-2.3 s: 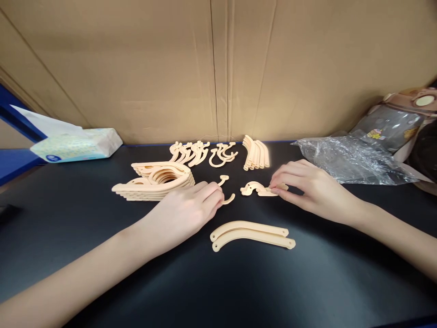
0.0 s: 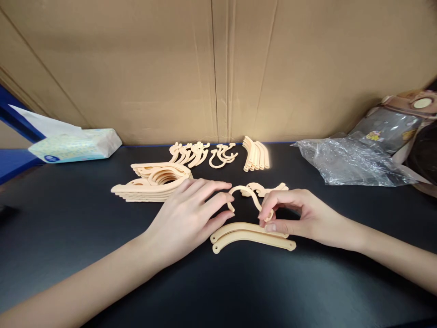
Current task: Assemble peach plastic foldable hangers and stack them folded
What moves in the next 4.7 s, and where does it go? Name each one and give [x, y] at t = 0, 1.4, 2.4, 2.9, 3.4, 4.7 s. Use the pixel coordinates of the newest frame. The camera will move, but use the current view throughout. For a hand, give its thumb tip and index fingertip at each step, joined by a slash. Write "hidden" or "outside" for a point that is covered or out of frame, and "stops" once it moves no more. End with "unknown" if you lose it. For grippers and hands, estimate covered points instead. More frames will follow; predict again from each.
peach plastic hanger hook: [250, 190] [249, 183] [249, 183] [248, 183] [254, 185] [264, 189]
long curved peach hanger arm: [253, 237] [266, 247] [261, 233] [198, 229] [223, 219] [234, 221]
left hand: [230, 210]/[230, 205] [235, 228]/[224, 228] [234, 199]/[229, 205] [223, 183]/[219, 205] [233, 223]/[221, 232] [239, 226]/[242, 229]
right hand: [264, 230]/[263, 226] [262, 219]/[252, 217] [261, 219]/[256, 225] [261, 224]/[254, 226] [260, 226]/[249, 225] [263, 222]/[261, 206]

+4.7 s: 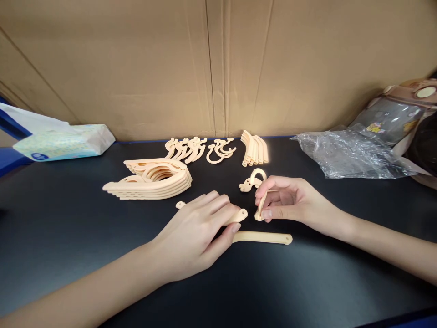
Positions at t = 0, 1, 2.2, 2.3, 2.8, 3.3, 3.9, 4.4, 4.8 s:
peach plastic hanger hook: [263, 184] [267, 181] [271, 176] [271, 175] [273, 175] [274, 176] [275, 178] [254, 175] [241, 172]
long curved peach hanger arm: [232, 218] [244, 218] [244, 218] [244, 218] [245, 218] [245, 218] [242, 216] [219, 221] [210, 218]
long curved peach hanger arm: [255, 237] [255, 237] [255, 237] [255, 237] [255, 237] [255, 237] [255, 237] [255, 237] [241, 241]
left hand: [237, 223]/[240, 226] [236, 224]/[251, 215] [235, 222]/[248, 210] [234, 222]/[248, 209] [235, 223]/[248, 210] [233, 220]/[248, 207] [238, 218]/[241, 213] [235, 216]/[237, 220] [237, 206]/[236, 222]
right hand: [262, 218]/[260, 201] [262, 207]/[256, 203] [258, 202]/[258, 205] [259, 202]/[259, 207] [260, 203]/[262, 210] [259, 204]/[262, 212] [258, 207]/[258, 213] [258, 227]/[240, 203] [252, 240]/[245, 238]

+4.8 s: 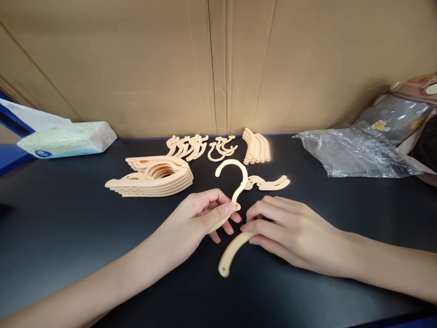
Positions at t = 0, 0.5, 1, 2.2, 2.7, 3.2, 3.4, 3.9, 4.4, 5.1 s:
peach plastic hanger hook: [243, 170] [231, 175] [240, 184] [249, 185] [251, 186] [252, 186] [253, 188] [248, 187] [248, 187] [247, 193]
long curved peach hanger arm: [212, 216] [201, 236] [202, 240] [212, 242] [214, 241] [215, 241] [215, 242] [214, 242] [214, 243] [253, 246]
long curved peach hanger arm: [242, 239] [260, 222] [259, 219] [264, 230] [265, 230] [266, 230] [267, 228] [270, 223] [259, 192] [255, 187]
left hand: [239, 204]/[238, 220] [233, 199]/[236, 210] [239, 204]/[246, 213] [245, 218]/[251, 223] [245, 217]/[252, 224] [247, 217]/[252, 229] [248, 220]/[252, 232] [245, 219]/[250, 226] [247, 221]/[250, 232] [247, 250]/[259, 239]
right hand: [253, 238]/[246, 236] [259, 228]/[262, 227] [257, 222]/[260, 219] [256, 233]/[280, 236] [257, 233]/[282, 237] [256, 233]/[284, 236] [256, 232]/[284, 236] [263, 225]/[271, 217] [263, 222]/[254, 210] [268, 205]/[268, 211]

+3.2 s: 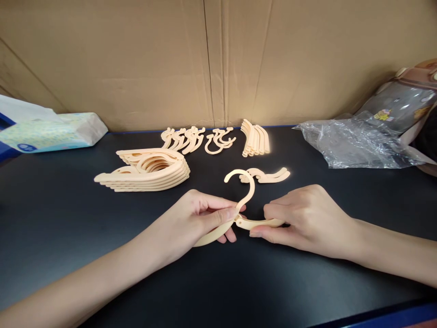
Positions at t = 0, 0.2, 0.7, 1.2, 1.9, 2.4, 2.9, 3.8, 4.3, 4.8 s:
peach plastic hanger hook: [251, 179] [252, 180] [246, 180] [247, 179] [246, 186] [259, 202] [263, 197] [270, 198] [273, 198] hidden
long curved peach hanger arm: [212, 236] [212, 237] [210, 237] [211, 238] [251, 240] [268, 224] [273, 222] [282, 223] [283, 226] [269, 220]
long curved peach hanger arm: [265, 223] [266, 222] [269, 216] [258, 185] [254, 180] [256, 194] [271, 188] [275, 190] [295, 193] [255, 197]
small peach hanger end clip: [268, 179] [268, 179] [268, 179] [268, 179] [268, 179] [268, 179] [268, 179] [267, 181] [257, 192] [210, 196]
left hand: [245, 210]/[251, 222] [246, 214]/[250, 225] [243, 212]/[248, 220] [245, 214]/[248, 226] [245, 245]/[258, 233] [239, 226]/[250, 222] [239, 228]/[257, 219] [246, 244]/[264, 224] [246, 237]/[273, 210] [221, 190]/[229, 156]
right hand: [256, 227]/[284, 229] [255, 226]/[284, 229] [262, 218]/[271, 210] [262, 215]/[252, 203] [267, 197]/[268, 204] [280, 191]/[270, 195] [286, 173]/[278, 174] [290, 178]/[291, 183] [271, 211]/[280, 219] [258, 229]/[249, 217]

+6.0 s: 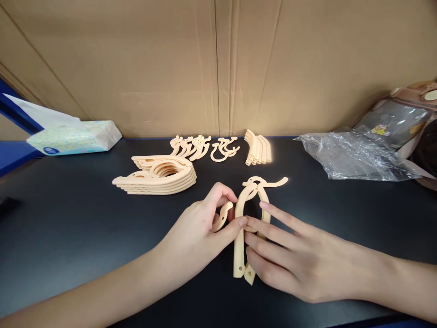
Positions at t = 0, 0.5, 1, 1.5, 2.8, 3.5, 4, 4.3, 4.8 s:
peach plastic hanger hook: hidden [235, 220] [254, 212] [268, 191] [270, 183] stops
long curved peach hanger arm: [264, 222] [265, 233] [272, 247] [259, 225] [260, 213] [259, 217] stops
long curved peach hanger arm: [239, 223] [226, 201] [255, 200] [275, 184] [277, 173] stops
small peach hanger end clip: [221, 220] [220, 199] [227, 200] [221, 210] [235, 210] [232, 215] [231, 218] [235, 220] [230, 220]
left hand: [242, 216]/[237, 209] [238, 201]/[235, 192] [239, 199]/[244, 211] [224, 212]/[223, 204] [240, 214]/[238, 217] [238, 219]/[230, 225] [238, 220]/[228, 225] [250, 226]/[228, 226] [247, 226]/[227, 226]
right hand: [263, 265]/[247, 255] [267, 275]/[251, 264] [267, 249]/[257, 250] [263, 227]/[260, 222] [263, 217]/[256, 208] [263, 220]/[256, 211] [263, 220]/[255, 210] [264, 223]/[256, 213] [265, 222]/[257, 213]

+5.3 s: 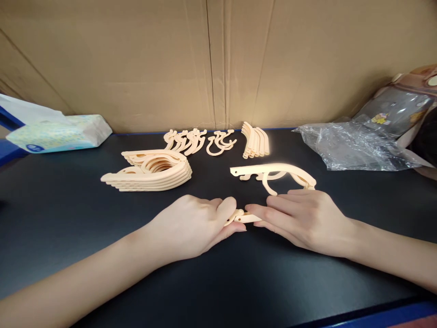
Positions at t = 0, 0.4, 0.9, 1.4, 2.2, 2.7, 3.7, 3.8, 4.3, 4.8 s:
peach plastic hanger hook: [265, 180] [263, 182] [260, 186] [260, 186] [261, 185] [260, 185] [261, 185] [257, 188] [255, 191] [258, 190]
long curved peach hanger arm: [254, 219] [253, 221] [254, 221] [255, 221] [255, 221] [255, 221] [253, 224] [252, 230] [266, 224] [267, 225]
long curved peach hanger arm: [272, 168] [271, 169] [269, 177] [269, 177] [270, 176] [269, 176] [269, 174] [266, 178] [259, 182] [258, 180]
small peach hanger end clip: [232, 218] [232, 219] [236, 219] [232, 221] [231, 221] [230, 223] [175, 217] [169, 217] [166, 216] [169, 211]
left hand: [246, 225]/[222, 225] [245, 230]/[217, 224] [245, 231]/[215, 222] [246, 229]/[218, 223] [244, 225]/[219, 224] [243, 230]/[217, 226] [248, 232]/[224, 229] [246, 234]/[225, 236] [244, 233]/[221, 235] [239, 230]/[226, 229]
right hand: [259, 218]/[253, 209] [258, 222]/[251, 212] [260, 227]/[253, 217] [263, 225]/[251, 217] [262, 224]/[253, 217] [262, 223]/[252, 216] [260, 225]/[251, 216] [258, 230]/[253, 223] [270, 231]/[266, 210] [269, 193]/[263, 193]

